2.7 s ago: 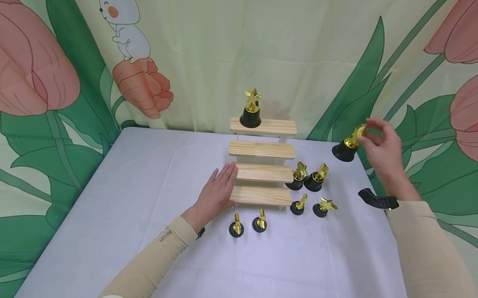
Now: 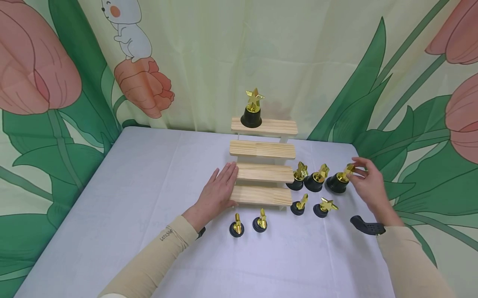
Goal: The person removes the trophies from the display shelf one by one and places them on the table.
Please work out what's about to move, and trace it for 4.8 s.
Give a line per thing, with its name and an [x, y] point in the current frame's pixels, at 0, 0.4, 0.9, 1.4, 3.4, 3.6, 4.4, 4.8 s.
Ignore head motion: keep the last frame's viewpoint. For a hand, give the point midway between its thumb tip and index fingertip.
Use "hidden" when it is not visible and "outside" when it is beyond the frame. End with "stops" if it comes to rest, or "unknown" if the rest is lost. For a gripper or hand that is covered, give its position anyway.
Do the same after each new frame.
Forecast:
right hand: [354, 166] [352, 170] [352, 173] [357, 166] [322, 126] [315, 123] [291, 114] [280, 109]

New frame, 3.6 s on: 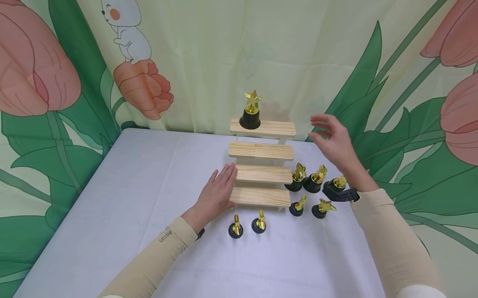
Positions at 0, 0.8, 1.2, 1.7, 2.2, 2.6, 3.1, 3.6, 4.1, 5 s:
gold star trophy with black base: [251, 112] [251, 112] [251, 112] [251, 112] [251, 112] [251, 114] [251, 114] [253, 116] [258, 116] [265, 118]
right hand: [313, 125] [289, 115] [278, 110] [268, 101] [263, 96] [262, 97] [259, 94] [260, 97] [263, 98] [272, 99]

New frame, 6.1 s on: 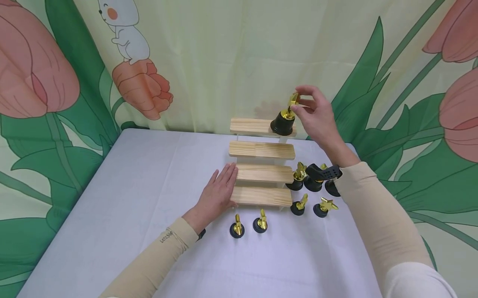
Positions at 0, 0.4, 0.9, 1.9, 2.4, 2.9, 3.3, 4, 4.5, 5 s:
gold star trophy with black base: [286, 117] [295, 118] [306, 120] [321, 128] [329, 134] [337, 139] [342, 143] [349, 152] [355, 160] [359, 169]
right hand: [296, 97] [307, 97] [320, 100] [337, 108] [346, 115] [355, 121] [360, 125] [368, 136] [375, 146] [380, 156]

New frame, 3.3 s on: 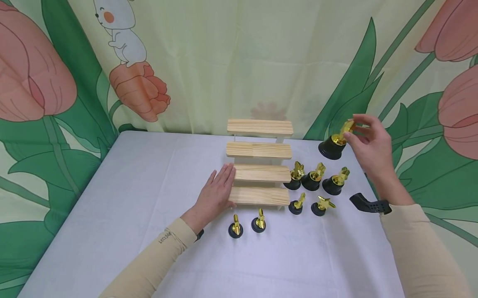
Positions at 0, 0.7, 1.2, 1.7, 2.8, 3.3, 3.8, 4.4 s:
gold star trophy with black base: [337, 142] [343, 151] [349, 158] [353, 167] [363, 185] [357, 192] [352, 197] [347, 202]
right hand: [354, 124] [362, 134] [368, 144] [373, 153] [382, 173] [374, 180] [367, 185] [359, 191]

